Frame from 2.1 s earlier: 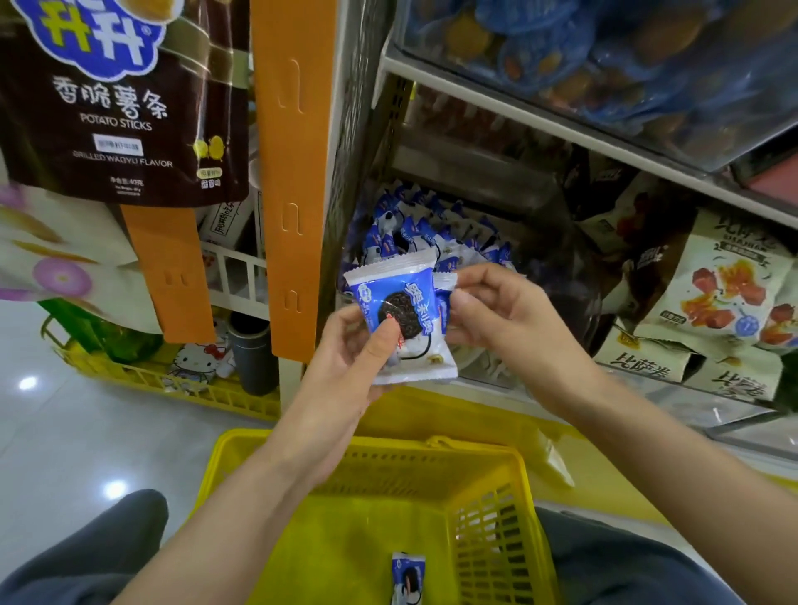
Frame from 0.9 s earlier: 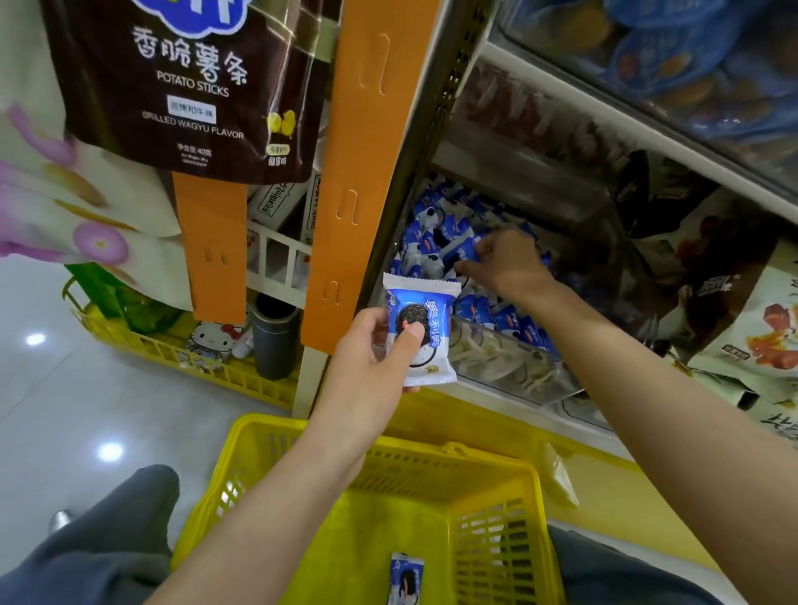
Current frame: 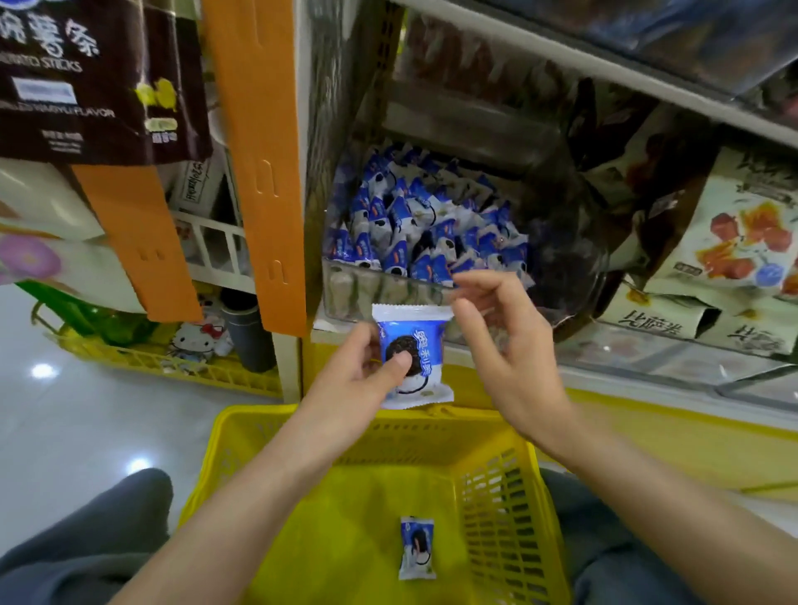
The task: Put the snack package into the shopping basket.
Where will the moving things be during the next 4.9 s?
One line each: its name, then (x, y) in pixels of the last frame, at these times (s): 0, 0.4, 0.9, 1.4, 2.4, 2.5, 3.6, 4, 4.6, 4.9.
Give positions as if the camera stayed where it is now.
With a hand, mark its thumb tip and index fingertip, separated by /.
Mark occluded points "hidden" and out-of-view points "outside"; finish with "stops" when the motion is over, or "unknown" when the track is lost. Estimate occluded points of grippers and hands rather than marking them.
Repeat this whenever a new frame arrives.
blue and white cookie packet: (413, 355) (426, 407) (404, 434) (407, 394) (425, 414) (432, 401) (428, 396) (416, 409) (417, 410) (419, 404)
left hand: (410, 350)/(415, 329) (427, 383)/(432, 380) (400, 388)/(399, 404) (393, 394)/(391, 388) (406, 387)/(399, 382) (395, 385)/(395, 391) (419, 407)/(419, 380) (406, 396)/(407, 374) (406, 397)/(405, 380) (402, 403)/(414, 367)
right hand: (455, 298)/(452, 279) (443, 362)/(436, 372) (422, 387)/(416, 392) (417, 421)/(421, 408) (435, 385)/(436, 389) (450, 374)/(452, 379) (426, 400)/(429, 391) (406, 422)/(420, 386) (411, 423)/(417, 384) (415, 410)/(419, 380)

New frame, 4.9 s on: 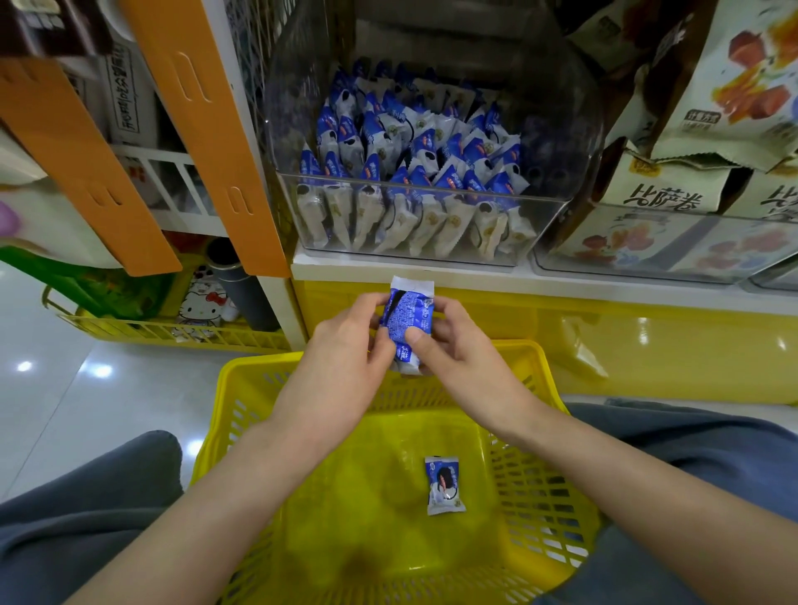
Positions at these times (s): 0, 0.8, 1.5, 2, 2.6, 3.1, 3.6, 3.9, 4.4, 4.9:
blue and white cookie packet: (408, 322) (399, 312) (382, 240) (326, 184) (345, 190) (396, 228) (410, 276) (408, 295) (419, 233) (407, 111)
blue and white cookie packet: hidden hidden hidden hidden (421, 120) (457, 238) (441, 266) (425, 298) (376, 270) (369, 262)
left hand: (389, 322)/(398, 285) (397, 310)/(396, 291) (378, 235)/(378, 216) (324, 179)/(321, 158) (343, 191)/(329, 160) (378, 225)/(398, 224) (439, 273)/(438, 249) (413, 258)/(421, 258) (389, 237)/(382, 225) (364, 231)/(360, 220)
right hand: (403, 328)/(406, 298) (408, 320)/(397, 275) (406, 254)/(388, 220) (434, 137)/(436, 133) (421, 114)/(434, 111) (452, 238)/(472, 197) (448, 255)/(432, 250) (422, 299)/(412, 265) (430, 240)/(421, 211) (409, 112)/(423, 90)

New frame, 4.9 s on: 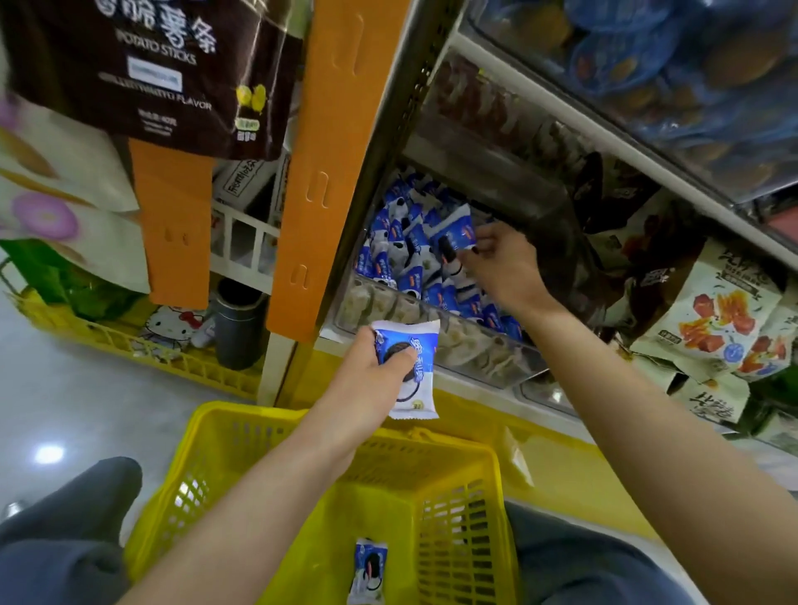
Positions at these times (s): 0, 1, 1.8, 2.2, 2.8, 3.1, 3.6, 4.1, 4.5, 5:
blue and white cookie packet: (454, 240) (434, 252) hidden hidden hidden hidden hidden hidden hidden hidden
blue and white cookie packet: (407, 368) (412, 363) (419, 442) (399, 445) (429, 415) (410, 445) (422, 478) (455, 475) (433, 436) (430, 441)
left hand: (410, 342)/(406, 329) (417, 333)/(408, 320) (428, 407)/(423, 399) (405, 397)/(409, 414) (415, 419)/(414, 415) (391, 406)/(393, 431) (426, 431)/(432, 449) (436, 432)/(429, 442) (431, 412)/(446, 434) (436, 441)/(432, 406)
right hand: (457, 244)/(470, 228) (435, 239)/(442, 262) (439, 397)/(435, 412) (412, 417)/(412, 418) (445, 415)/(453, 423) (402, 480)/(409, 457) (434, 433)/(437, 449) (464, 442)/(463, 444) (451, 465)/(447, 460) (450, 431)/(429, 435)

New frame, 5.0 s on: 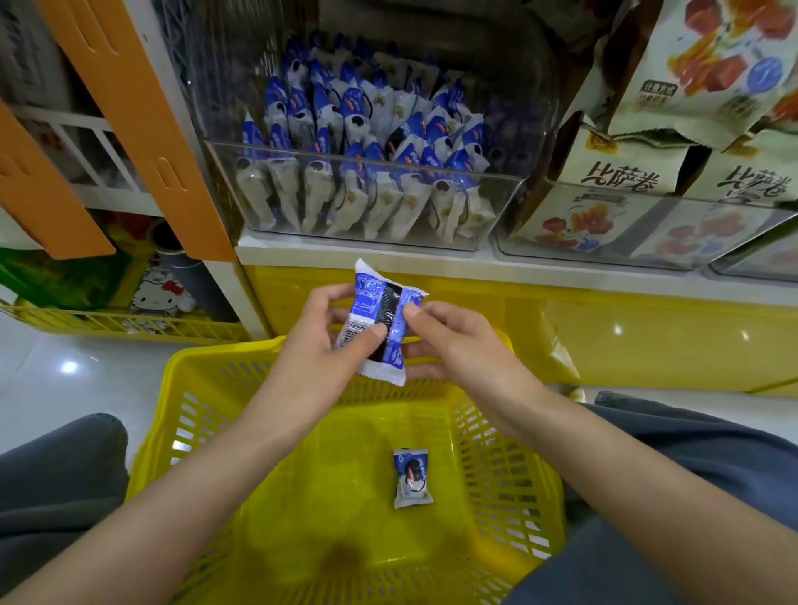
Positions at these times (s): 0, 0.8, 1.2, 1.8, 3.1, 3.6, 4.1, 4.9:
blue and white cookie packet: (380, 323) (393, 328) (392, 334) (388, 345) (391, 340) (396, 311) (352, 211) (283, 157)
left hand: (385, 321)/(370, 283) (371, 337)/(379, 310) (370, 338)/(379, 315) (377, 329)/(368, 318) (368, 300)/(394, 324) (400, 301)/(397, 290) (360, 207)/(346, 187) (276, 140)/(270, 125)
right hand: (400, 307)/(385, 320) (390, 319)/(395, 314) (380, 332)/(400, 317) (370, 356)/(388, 329) (371, 332)/(383, 303) (432, 267)/(408, 285) (405, 128)/(383, 111) (403, 126)/(413, 130)

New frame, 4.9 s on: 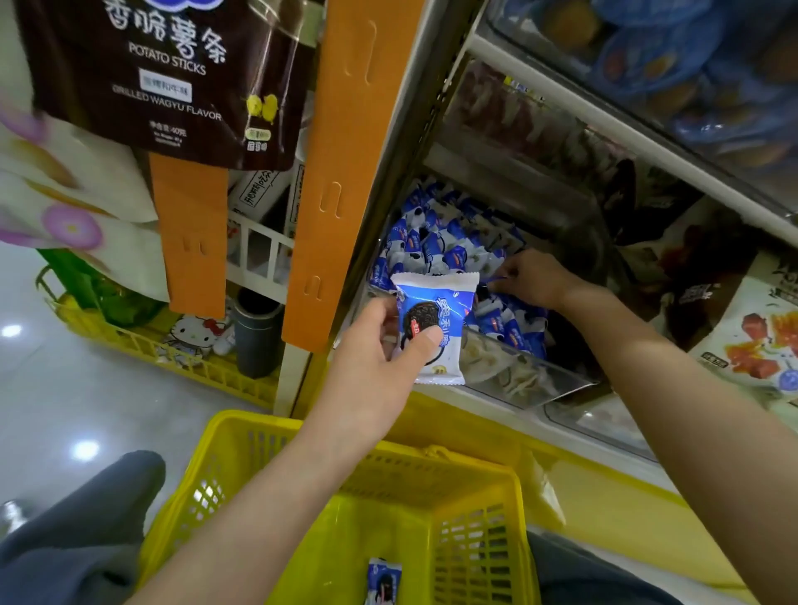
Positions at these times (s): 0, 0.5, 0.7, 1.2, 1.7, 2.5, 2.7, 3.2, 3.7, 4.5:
blue and white cookie packet: (431, 327) (444, 329) (466, 341) (470, 382) (471, 363) (468, 275) (465, 278) hidden hidden hidden
blue and white cookie packet: (487, 286) (523, 245) (516, 335) (441, 387) (410, 366) (418, 359) (423, 375) (444, 435) (437, 467) (430, 453)
left hand: (436, 319)/(425, 295) (440, 327)/(433, 307) (448, 335)/(458, 313) (465, 359)/(467, 355) (430, 337)/(428, 329) (422, 334)/(422, 333) (426, 352)/(425, 345) (448, 425)/(454, 396) (437, 412)/(433, 434) (425, 422)/(422, 429)
right hand: (488, 283)/(492, 286) (555, 223)/(567, 214) (515, 311)/(534, 294) (499, 346)/(481, 337) (477, 348)/(456, 336) (463, 274)/(475, 291) (472, 267)/(477, 270) (463, 402)/(460, 374) (443, 427)/(444, 433) (426, 502)/(438, 456)

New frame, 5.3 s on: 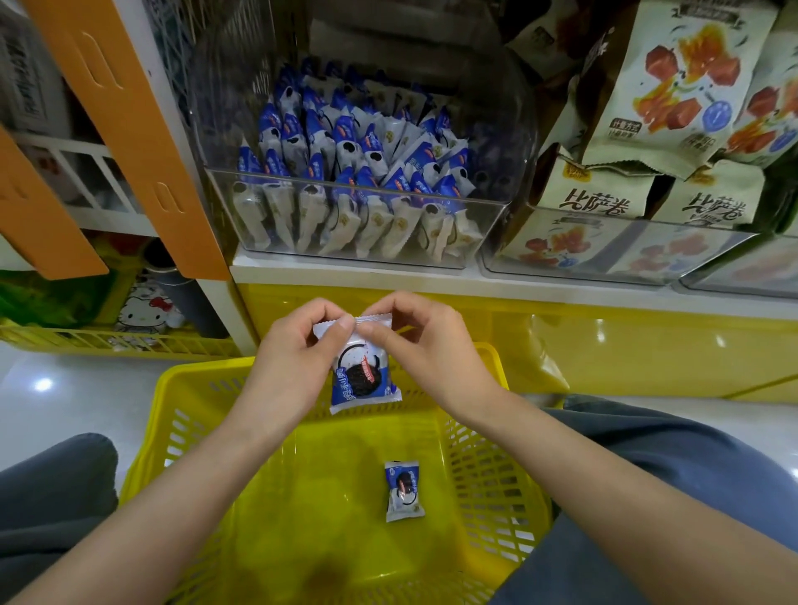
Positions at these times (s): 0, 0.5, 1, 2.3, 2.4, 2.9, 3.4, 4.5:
blue and white cookie packet: (358, 363) (357, 306) (366, 313) (355, 354) (355, 354) (380, 316) (394, 265) (268, 155)
left hand: (352, 312)/(358, 334) (317, 300)/(346, 322) (349, 301)/(369, 297) (343, 316)/(337, 345) (339, 314)/(339, 342) (361, 315)/(382, 312) (397, 283)/(397, 255) (262, 142)/(273, 125)
right hand: (354, 324)/(356, 324) (378, 294)/(382, 294) (384, 305)/(365, 304) (346, 357)/(347, 326) (346, 357)/(350, 324) (354, 321)/(376, 285) (407, 214)/(406, 236) (402, 154)/(424, 166)

